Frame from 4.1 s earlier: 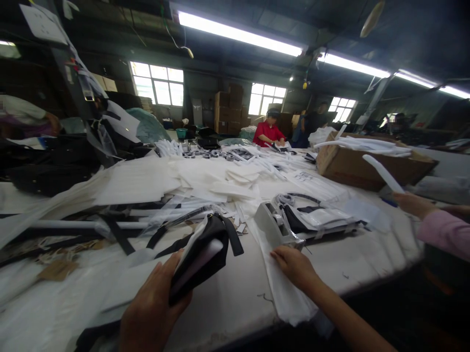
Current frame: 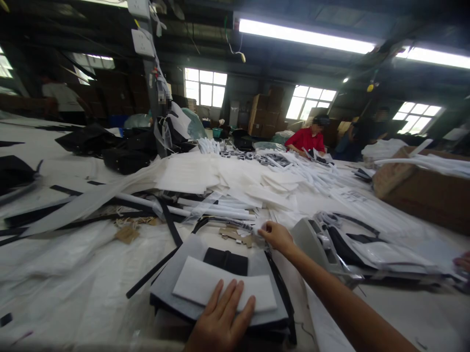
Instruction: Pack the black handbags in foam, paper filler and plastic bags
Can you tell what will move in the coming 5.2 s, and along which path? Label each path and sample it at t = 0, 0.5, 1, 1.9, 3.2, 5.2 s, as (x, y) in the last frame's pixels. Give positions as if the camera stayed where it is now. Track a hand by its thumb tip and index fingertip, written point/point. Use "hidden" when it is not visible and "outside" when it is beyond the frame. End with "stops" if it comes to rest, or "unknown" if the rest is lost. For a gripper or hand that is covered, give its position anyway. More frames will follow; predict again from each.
translucent plastic strip: (259, 233) (250, 239) (259, 282) outside (267, 293) outside
left hand: (242, 315)/(254, 300) (246, 322)/(256, 304) (246, 322)/(257, 302) (249, 330)/(267, 315) (250, 324)/(265, 314) (252, 326)/(268, 313)
right hand: (259, 227)/(263, 229) (248, 226)/(248, 225) (271, 298)/(260, 293) outside/(306, 341) (294, 306)/(273, 299) outside

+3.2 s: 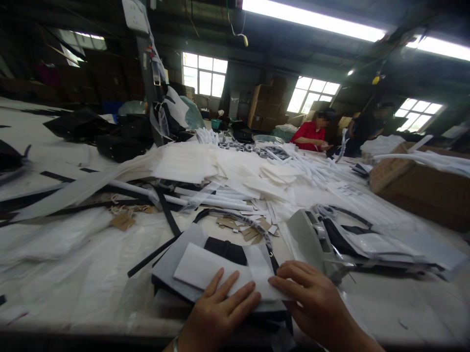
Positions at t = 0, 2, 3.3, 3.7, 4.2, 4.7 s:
translucent plastic strip: (263, 279) outside (268, 322) (266, 300) (265, 297) (260, 289)
right hand: (289, 290)/(268, 284) outside (284, 335)/(266, 326) (281, 307)/(265, 299) (274, 299)/(268, 302) (267, 294)/(271, 307)

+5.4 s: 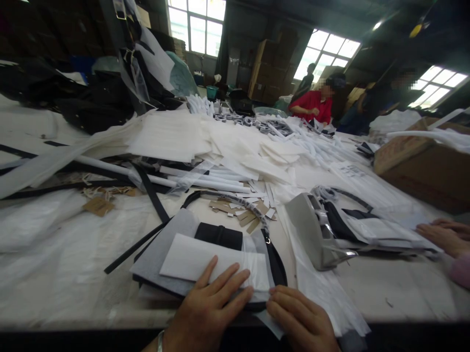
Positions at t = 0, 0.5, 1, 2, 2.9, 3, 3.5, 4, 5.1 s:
translucent plastic strip: (261, 295) (254, 327) (254, 331) (252, 275) (254, 276) (258, 274) (257, 274) (257, 274) (251, 271)
small piece of clear tape: hidden hidden hidden hidden hidden hidden (342, 240) (359, 277) (257, 276)
left hand: (237, 301)/(253, 291) (237, 304)/(255, 295) (240, 310)/(255, 296) (233, 305)/(247, 300) (219, 321)/(254, 299) (218, 319)/(254, 299) (221, 302)/(252, 298) (223, 298)/(251, 296) (234, 312)/(253, 295)
right hand: (283, 317)/(268, 308) outside outside (251, 279)/(255, 267) (256, 267)/(260, 264) (282, 260)/(280, 255) (344, 234)/(332, 236) (380, 277)/(360, 270) (263, 304)/(267, 294)

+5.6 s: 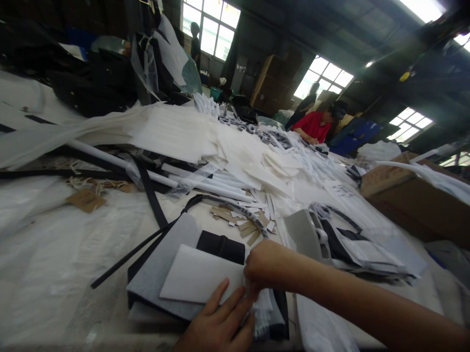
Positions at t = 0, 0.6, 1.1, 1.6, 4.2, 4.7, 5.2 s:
black handbag with white foam and paper padding: (208, 279) (208, 279) (208, 279) (215, 285) hidden (216, 245) (219, 241)
translucent plastic strip: (258, 298) (270, 300) (275, 308) (277, 321) (270, 276) stops
translucent plastic strip: hidden hidden hidden hidden (311, 314) (286, 285) (209, 334)
left hand: (247, 328)/(251, 320) (240, 327)/(254, 318) (227, 331)/(257, 314) outside/(267, 326) unknown
right hand: (252, 293)/(258, 283) (252, 252)/(261, 244) (248, 276)/(256, 266) (258, 330)/(254, 297) (316, 303)/(310, 312) (283, 297)/(279, 307) (218, 336)/(222, 302)

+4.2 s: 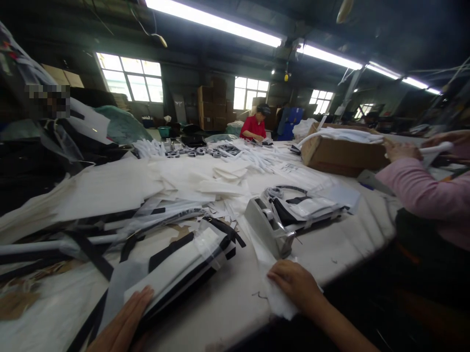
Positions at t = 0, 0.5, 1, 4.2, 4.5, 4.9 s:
black handbag with white foam and paper padding: hidden (164, 271) (161, 265) (179, 283) stops
translucent plastic strip: (270, 282) (239, 270) outside (147, 247) (129, 243) (106, 299)
right hand: (270, 270)/(271, 280) (237, 281)/(239, 292) outside/(186, 320) (141, 229)/(145, 232) (117, 220)/(123, 226) (113, 301)/(102, 311)

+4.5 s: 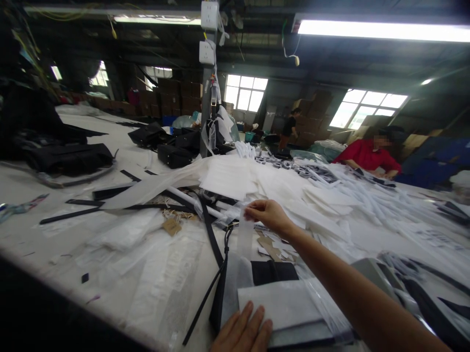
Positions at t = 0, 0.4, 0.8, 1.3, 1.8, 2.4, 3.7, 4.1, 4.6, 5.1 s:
black handbag with white foam and paper padding: (278, 303) (278, 303) (278, 303) (278, 303) (286, 307) (286, 305) (285, 303) (287, 305) (285, 308) (281, 303)
translucent plastic strip: (246, 233) (245, 279) (251, 299) (254, 308) (252, 316) (255, 342) outside outside outside (253, 311)
right hand: (244, 209)/(244, 216) (251, 286)/(241, 287) (266, 339)/(253, 331) outside outside outside outside outside outside outside

